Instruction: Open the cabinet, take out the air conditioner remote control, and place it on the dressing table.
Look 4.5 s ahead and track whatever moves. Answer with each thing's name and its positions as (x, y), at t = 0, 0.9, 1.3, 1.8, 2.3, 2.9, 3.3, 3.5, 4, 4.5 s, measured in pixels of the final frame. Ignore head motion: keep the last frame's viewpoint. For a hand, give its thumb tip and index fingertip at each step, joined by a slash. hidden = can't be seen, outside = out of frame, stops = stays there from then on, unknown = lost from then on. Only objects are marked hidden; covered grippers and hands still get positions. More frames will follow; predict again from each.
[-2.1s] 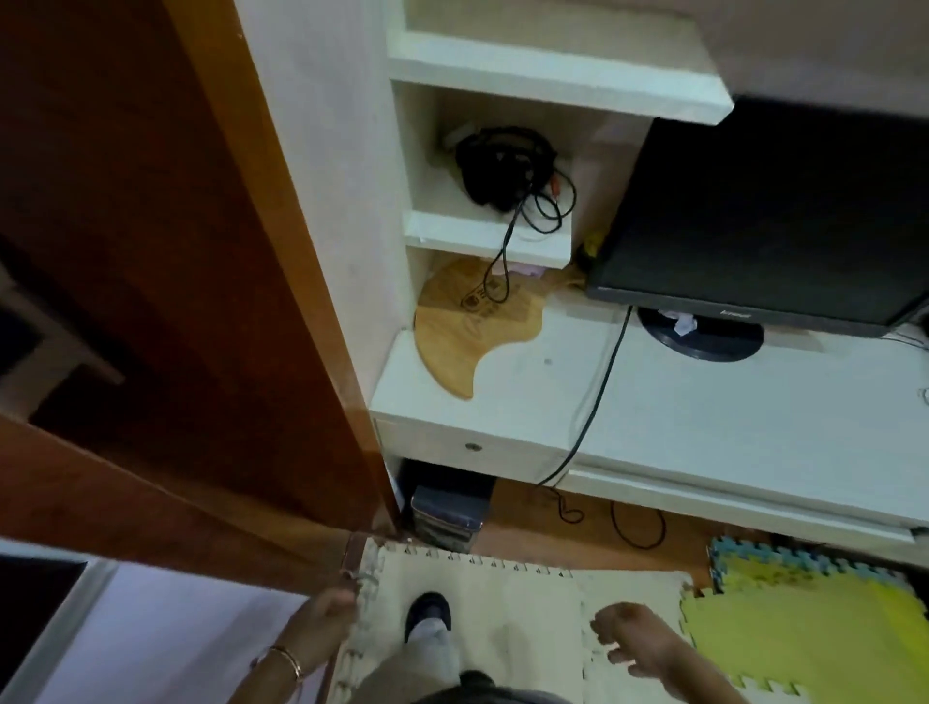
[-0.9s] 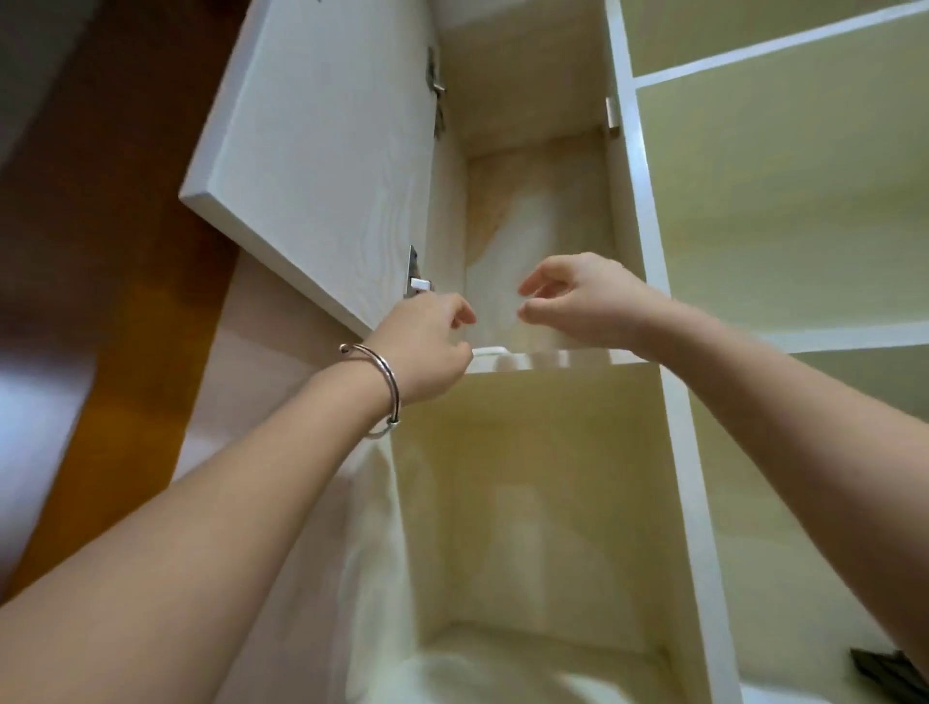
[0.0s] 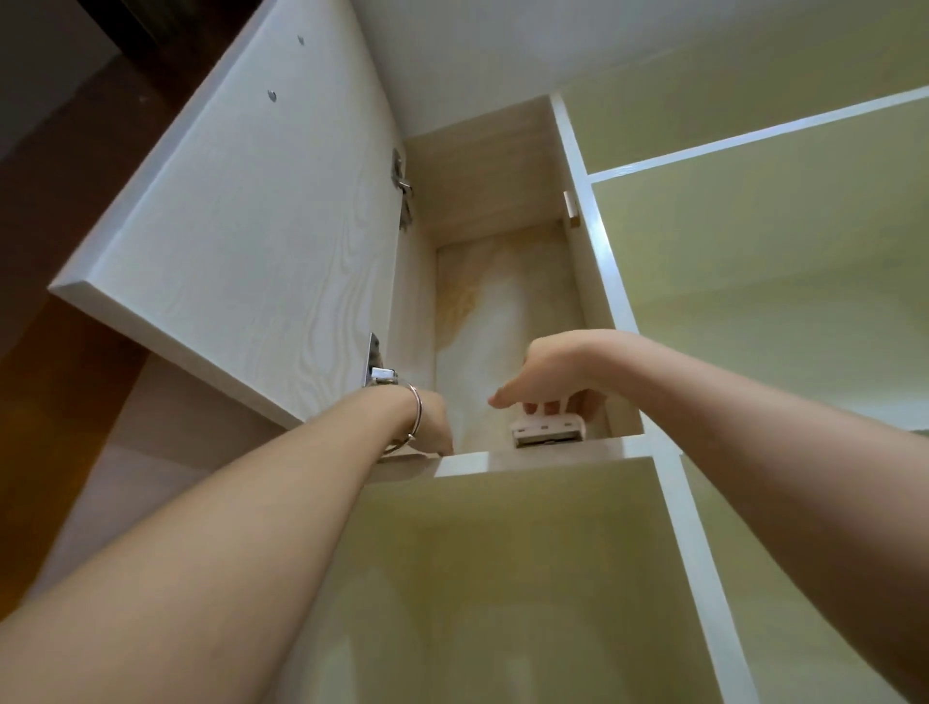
white remote control with red face: (549, 428) (580, 424) (589, 349) hidden hidden hidden hidden hidden hidden hidden
left hand: (446, 444)/(428, 443) (451, 454)/(431, 472) (493, 354)/(470, 381) unknown
right hand: (489, 403)/(536, 421) (522, 443)/(552, 438) (541, 351)/(576, 328) unknown

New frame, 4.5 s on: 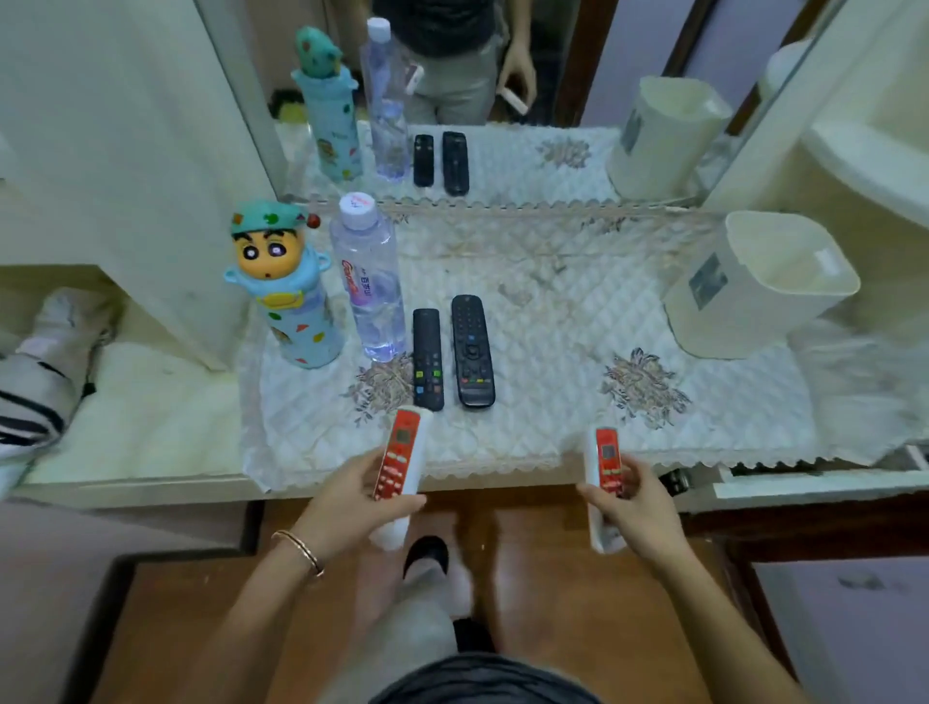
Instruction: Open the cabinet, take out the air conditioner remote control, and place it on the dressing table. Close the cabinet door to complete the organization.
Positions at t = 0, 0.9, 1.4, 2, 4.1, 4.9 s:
white remote control with red face: (398, 476) (520, 338) (521, 343) (520, 345) hidden hidden
white remote control with red face: (607, 488) (577, 336) (569, 341) (564, 343) hidden hidden
left hand: (429, 508)/(415, 461) (548, 338)/(495, 316) (544, 344)/(497, 327) (539, 345)/(499, 333) outside unknown
right hand: (576, 489)/(605, 459) (552, 332)/(580, 330) (550, 338)/(577, 319) (550, 338)/(576, 320) outside unknown

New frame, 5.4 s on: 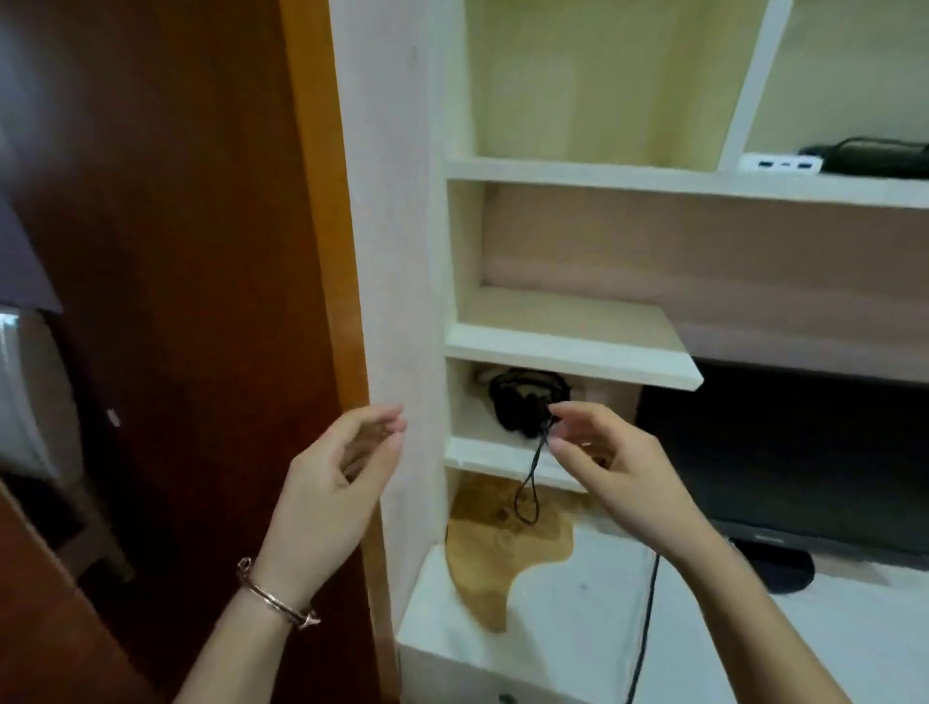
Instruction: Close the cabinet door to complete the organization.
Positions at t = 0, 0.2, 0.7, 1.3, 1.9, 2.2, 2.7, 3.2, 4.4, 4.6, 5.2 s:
left hand: (410, 435)/(416, 407) (414, 155)/(418, 83) outside outside outside outside outside outside outside outside outside
right hand: (550, 439)/(541, 406) (537, 179)/(531, 133) outside unknown

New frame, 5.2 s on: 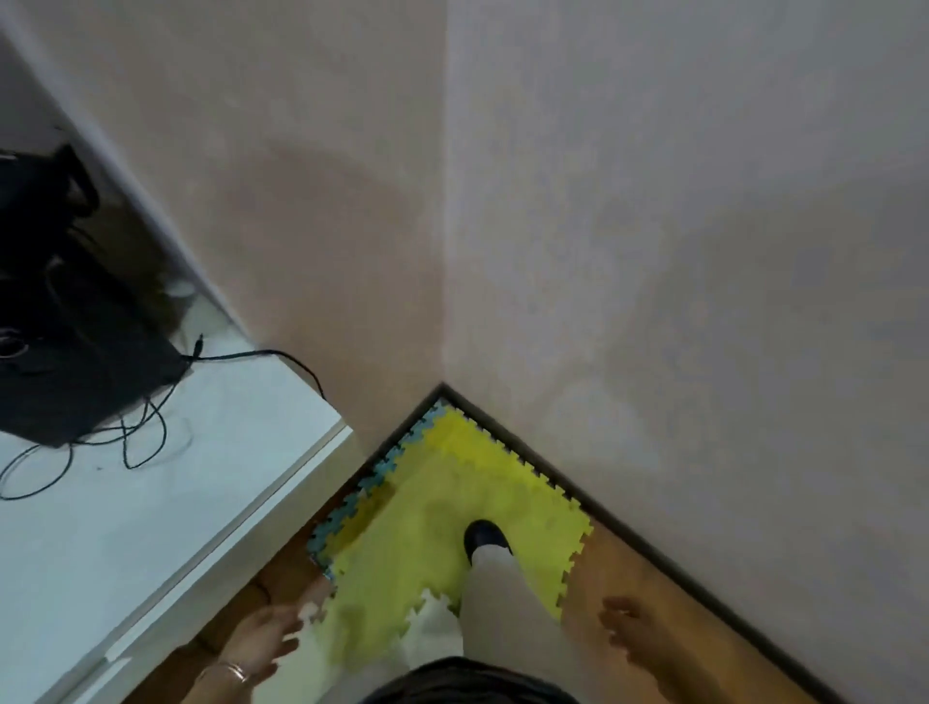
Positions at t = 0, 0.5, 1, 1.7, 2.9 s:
left hand: (300, 615)/(308, 618) (305, 562)/(320, 562) outside unknown
right hand: (603, 611)/(605, 609) (524, 385)/(525, 390) (260, 166)/(232, 154) unknown

